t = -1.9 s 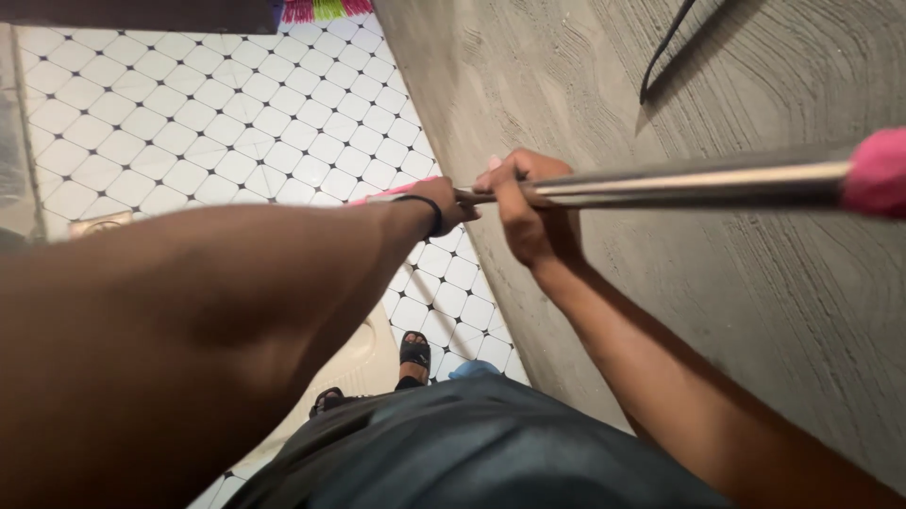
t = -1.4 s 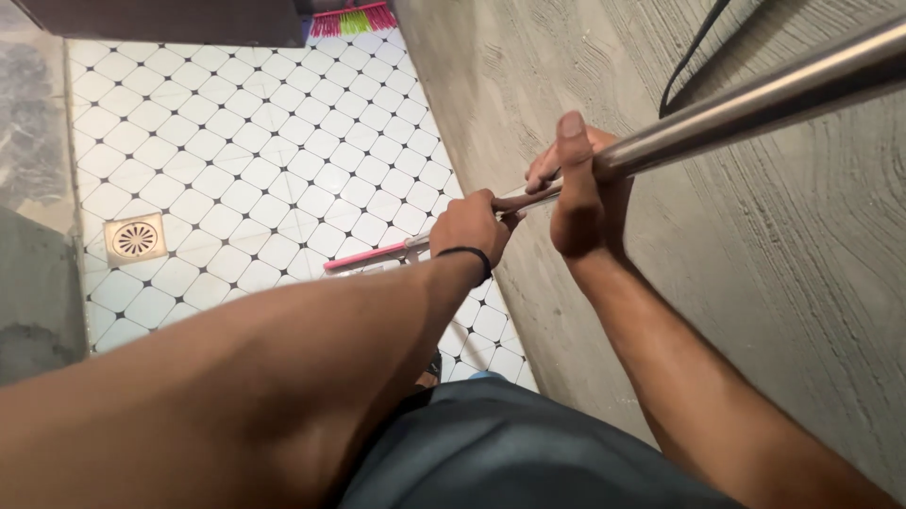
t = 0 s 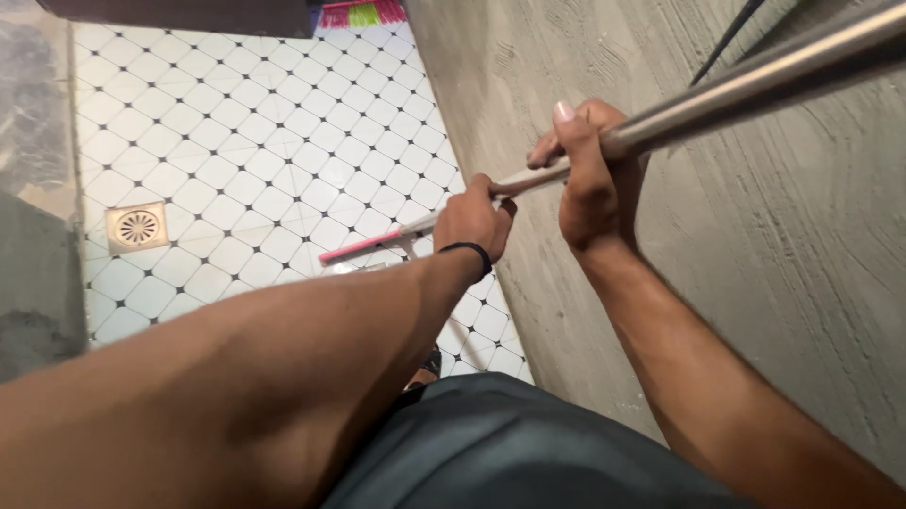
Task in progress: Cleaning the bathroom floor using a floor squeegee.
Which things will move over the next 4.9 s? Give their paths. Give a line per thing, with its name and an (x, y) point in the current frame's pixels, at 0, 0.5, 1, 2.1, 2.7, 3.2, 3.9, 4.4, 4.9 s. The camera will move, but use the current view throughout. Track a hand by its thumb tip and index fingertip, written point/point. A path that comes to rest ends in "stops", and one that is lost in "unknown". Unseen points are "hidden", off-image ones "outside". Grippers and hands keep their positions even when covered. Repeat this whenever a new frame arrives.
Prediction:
pink floor squeegee with metal handle: (535, 178) (483, 185) (518, 149) (494, 106) (505, 103) (392, 114) (171, 145) (91, 110) (179, 227)
left hand: (510, 204)/(492, 196) (476, 195)/(454, 190) (506, 187)/(479, 184) (482, 128)/(455, 122) (483, 152)/(474, 140) (384, 141)/(378, 136) (245, 193)/(240, 185) (187, 157)/(190, 116) (199, 225)/(202, 214)
right hand: (567, 108)/(558, 151) (482, 136)/(494, 175) (550, 22)/(543, 102) (525, 31)/(507, 81) outside/(596, 18) outside/(421, 34) outside/(66, 63) outside (78, 281)/(102, 249)

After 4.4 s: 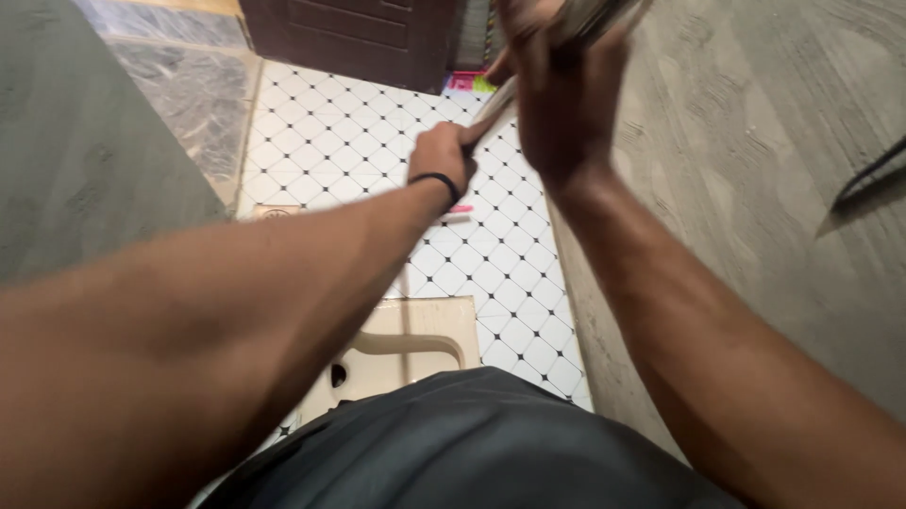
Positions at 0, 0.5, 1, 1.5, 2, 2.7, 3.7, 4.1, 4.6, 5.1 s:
pink floor squeegee with metal handle: (487, 116) (450, 210) (487, 217) (347, 168) (372, 299) (424, 313) (357, 324) (361, 240) (394, 250) (355, 218)
left hand: (472, 161)/(482, 133) (441, 215)/(438, 208) (466, 238)/(447, 233) (397, 195)/(371, 192) (389, 290)/(372, 292) (475, 282)/(455, 289) (394, 294)/(387, 311) (411, 219)/(395, 229) (423, 235)/(403, 232) (407, 193)/(377, 208)
right hand: (511, 13)/(503, 26) (417, 230)/(422, 213) (461, 221)/(467, 220) (313, 184)/(362, 194) (419, 271)/(394, 257) (438, 315)/(402, 305) (388, 324)/(334, 315) (391, 245)/(380, 237) (403, 249)/(397, 231) (385, 247)/(397, 249)

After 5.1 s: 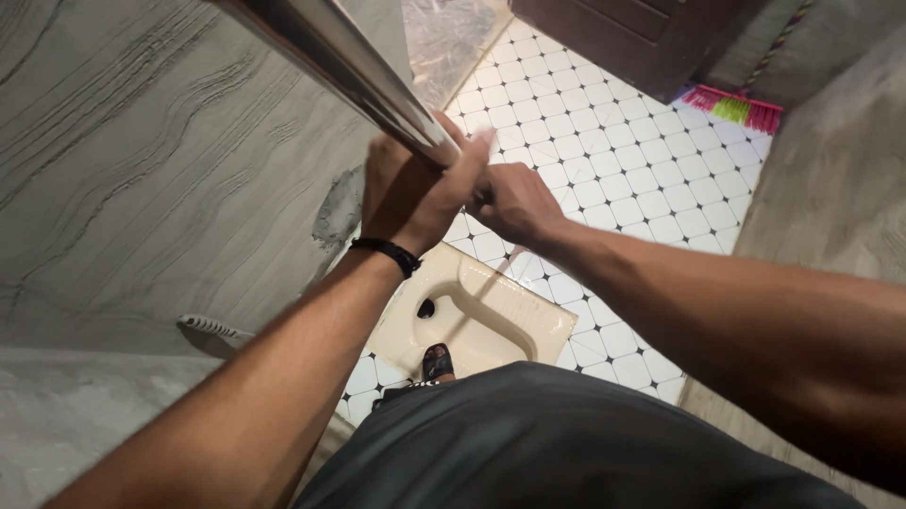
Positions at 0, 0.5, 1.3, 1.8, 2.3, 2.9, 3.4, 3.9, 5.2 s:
pink floor squeegee with metal handle: (450, 156) (468, 173) (477, 142) (458, 130) (376, 106) (362, 95) (327, 102) (347, 47) (309, 48)
left hand: (487, 145)/(462, 150) (497, 172)/(494, 185) (498, 142)/(478, 161) (479, 138)/(468, 140) (383, 100)/(380, 117) (360, 82)/(354, 85) (300, 26)/(290, 52) (355, 27)/(346, 33) (314, 40)/(294, 42)
right hand: (474, 200)/(485, 208) (476, 201)/(483, 191) (482, 208)/(496, 208) (468, 181)/(478, 171) (412, 184)/(418, 176) (387, 148)/(390, 128) (332, 120)/(347, 113) (362, 95)/(391, 87) (325, 103)/(351, 94)

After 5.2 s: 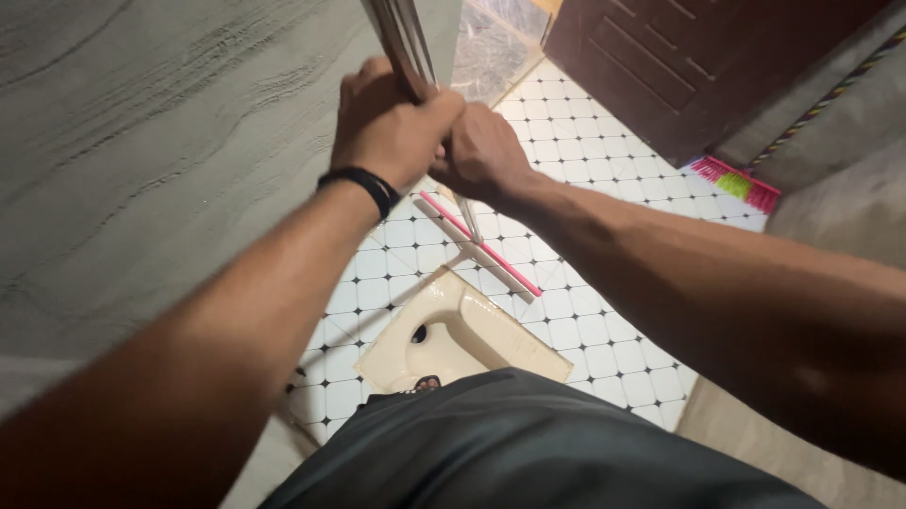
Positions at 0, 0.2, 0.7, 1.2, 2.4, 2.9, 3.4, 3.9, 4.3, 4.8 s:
pink floor squeegee with metal handle: (429, 99) (447, 98) (470, 184) (424, 172) (401, 197) (427, 194) (431, 130) (413, 175) (417, 210) (429, 175)
left hand: (452, 101)/(426, 96) (473, 93)/(454, 98) (496, 198)/(485, 183) (444, 168)/(420, 181) (399, 160)/(392, 164) (438, 148)/(424, 147) (446, 113)/(430, 119) (438, 172)/(425, 181) (446, 210)/(422, 221) (460, 182)/(438, 193)
right hand: (421, 151)/(447, 145) (444, 139)/(460, 125) (471, 215)/(484, 204) (430, 229)/(448, 212) (388, 210)/(403, 198) (407, 203)/(421, 193) (442, 178)/(444, 169) (423, 226)/(422, 213) (414, 251)/(426, 228) (438, 234)/(446, 221)

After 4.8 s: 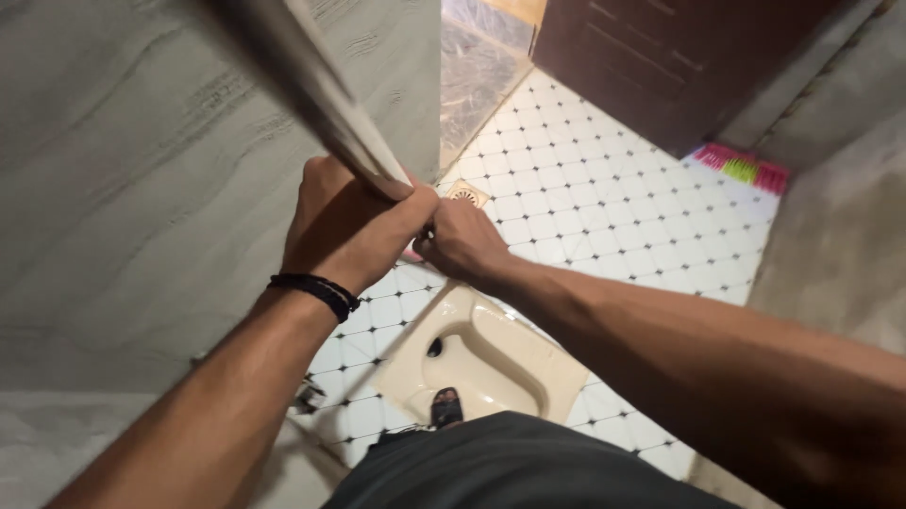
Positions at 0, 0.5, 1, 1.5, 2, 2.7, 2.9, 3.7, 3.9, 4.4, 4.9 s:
pink floor squeegee with metal handle: (403, 191) (444, 209) (421, 211) (445, 192) (497, 227) (535, 221) (548, 205) (423, 240) (420, 273) (536, 266) (643, 275)
left hand: (421, 194)/(405, 206) (467, 218)/(452, 213) (445, 222)/(423, 234) (465, 209)/(453, 210) (513, 240)/(491, 244) (578, 244)/(544, 258) (596, 228)/(561, 224) (442, 251)/(420, 269) (453, 289)/(431, 294) (572, 293)/(545, 303) (689, 306)/(671, 296)
right hand: (424, 246)/(432, 233) (450, 230)/(464, 239) (436, 272)/(442, 263) (456, 228)/(462, 230) (497, 271)/(511, 265) (534, 281)/(528, 276) (543, 254)/(544, 251) (436, 288)/(445, 275) (433, 300)/(445, 286) (531, 308)/(533, 300) (628, 312)/(636, 305)

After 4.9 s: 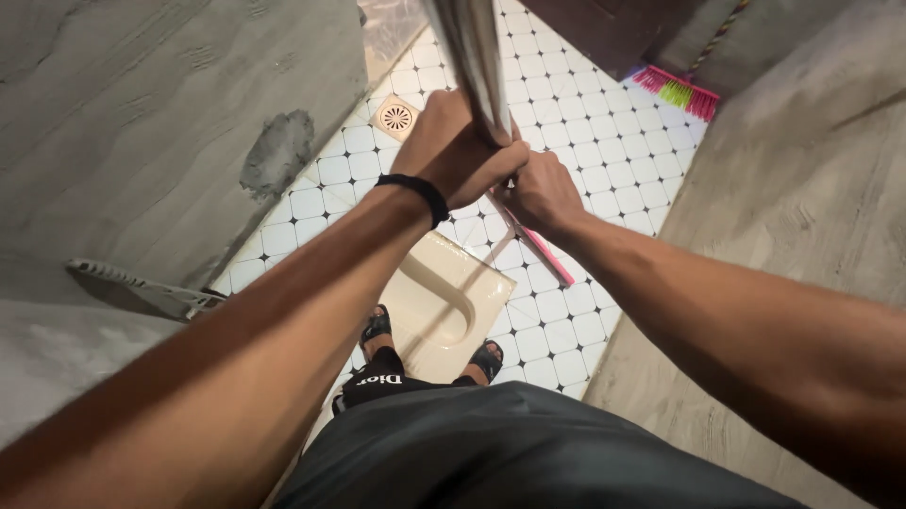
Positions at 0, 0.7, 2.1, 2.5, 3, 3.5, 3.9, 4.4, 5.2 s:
pink floor squeegee with metal handle: (501, 139) (574, 169) (509, 204) (558, 162) (472, 247) (530, 134) (632, 15) (500, 159) (536, 196)
left hand: (516, 148)/(507, 144) (615, 181)/(577, 190) (562, 230)/(536, 213) (589, 181)/(564, 162) (537, 269)/(512, 268) (608, 140)/(550, 144) (641, 17)/(639, 4) (464, 166)/(484, 143) (500, 201)/(506, 203)
right hand: (503, 191)/(512, 184) (546, 233)/(543, 226) (508, 258)/(507, 259) (550, 203)/(530, 208) (484, 273)/(481, 273) (512, 200)/(516, 185) (552, 89)/(566, 54) (515, 154)/(516, 163) (505, 156)/(506, 168)

